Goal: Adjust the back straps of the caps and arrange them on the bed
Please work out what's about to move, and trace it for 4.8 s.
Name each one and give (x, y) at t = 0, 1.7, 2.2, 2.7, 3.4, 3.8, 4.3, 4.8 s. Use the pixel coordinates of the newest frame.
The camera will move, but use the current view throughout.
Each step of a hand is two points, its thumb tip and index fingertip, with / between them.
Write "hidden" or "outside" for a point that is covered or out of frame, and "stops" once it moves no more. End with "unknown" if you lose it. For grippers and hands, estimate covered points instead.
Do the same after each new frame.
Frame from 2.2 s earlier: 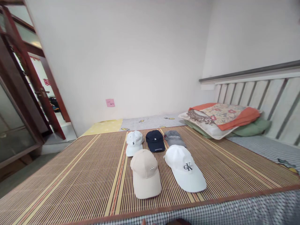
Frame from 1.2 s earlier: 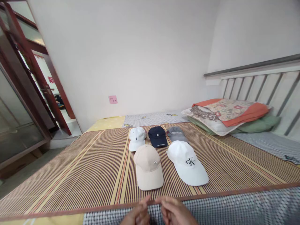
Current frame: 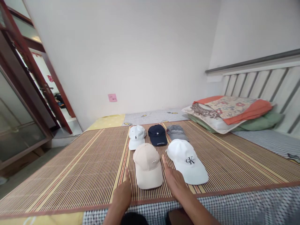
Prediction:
beige baseball cap: (148, 165) (148, 165) (148, 165) (148, 165) (138, 161) (151, 159) (149, 166) (151, 165)
right hand: (172, 172)/(163, 156) (151, 162)/(152, 167) (157, 147)/(157, 149) (156, 149)/(154, 151) (152, 153)/(148, 156) unknown

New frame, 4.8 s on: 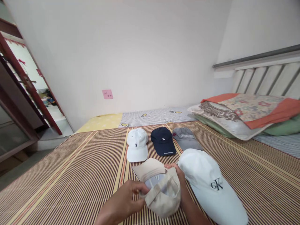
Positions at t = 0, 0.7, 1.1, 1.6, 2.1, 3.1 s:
beige baseball cap: (159, 189) (156, 190) (152, 190) (154, 188) (153, 190) (160, 178)
left hand: (147, 201)/(151, 201) (154, 183)/(150, 193) (157, 182)/(154, 188) (153, 180)/(151, 187) (148, 182)/(147, 189) (141, 187)/(141, 156)
right hand: (169, 170)/(168, 169) (174, 162)/(171, 160) (155, 185)/(152, 177) (165, 170)/(159, 172) (158, 176)/(159, 183) (179, 160)/(175, 157)

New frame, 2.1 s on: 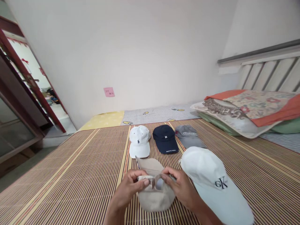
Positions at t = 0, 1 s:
beige baseball cap: (155, 187) (163, 176)
left hand: (150, 180)/(150, 187) (144, 185)/(143, 154)
right hand: (161, 173)/(161, 181) (182, 158)/(178, 155)

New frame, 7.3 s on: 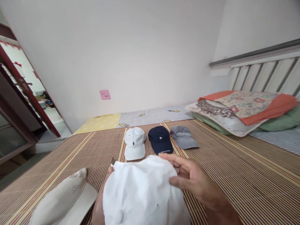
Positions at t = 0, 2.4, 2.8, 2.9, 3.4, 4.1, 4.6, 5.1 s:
white CK logo cap: (143, 193) (51, 208) stops
white cap with small polo logo: (135, 143) (135, 143) (135, 143) (135, 143) (135, 143) (143, 152) (154, 152) (145, 182)
right hand: (169, 181)/(159, 156) (174, 162)/(171, 159) (176, 162)/(172, 160) (177, 162)/(173, 160) (178, 164)/(181, 170) (172, 153)/(166, 155) unknown

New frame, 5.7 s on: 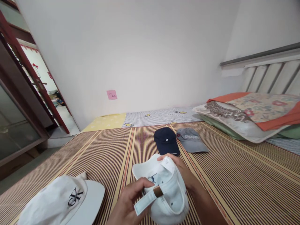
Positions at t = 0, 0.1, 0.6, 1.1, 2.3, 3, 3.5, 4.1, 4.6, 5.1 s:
white cap with small polo logo: (163, 189) (162, 191) (159, 196) (166, 197) (151, 194) (180, 182) (180, 164) (100, 168) stops
left hand: (157, 195)/(156, 198) (155, 195)/(154, 197) (146, 184)/(145, 187) (152, 184)/(150, 190) (124, 174)/(126, 170) (162, 216)/(157, 171) (158, 181)/(159, 176) (114, 178)/(113, 172) unknown
right hand: (163, 161)/(160, 163) (161, 163)/(158, 164) (163, 176)/(159, 168) (164, 169)/(165, 180) (162, 191)/(154, 158) (188, 143)/(180, 143) (200, 140)/(196, 137) (172, 151)/(167, 153) (187, 149)/(187, 149) (181, 154)/(179, 152)

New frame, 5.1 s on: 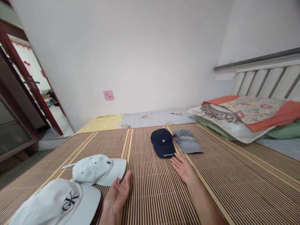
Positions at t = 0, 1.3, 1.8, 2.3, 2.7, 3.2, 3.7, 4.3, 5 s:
navy baseball cap: (163, 142) (142, 195) (150, 200) (162, 189) (165, 190) (160, 195) (161, 194) (160, 190) (153, 192)
right hand: (177, 155)/(175, 153) (165, 162)/(167, 159) (148, 185)/(143, 177) (165, 168)/(162, 174) (163, 165)/(159, 170) (155, 183)/(145, 175) (154, 180)/(143, 172) (157, 163)/(151, 169) (161, 167)/(156, 157)

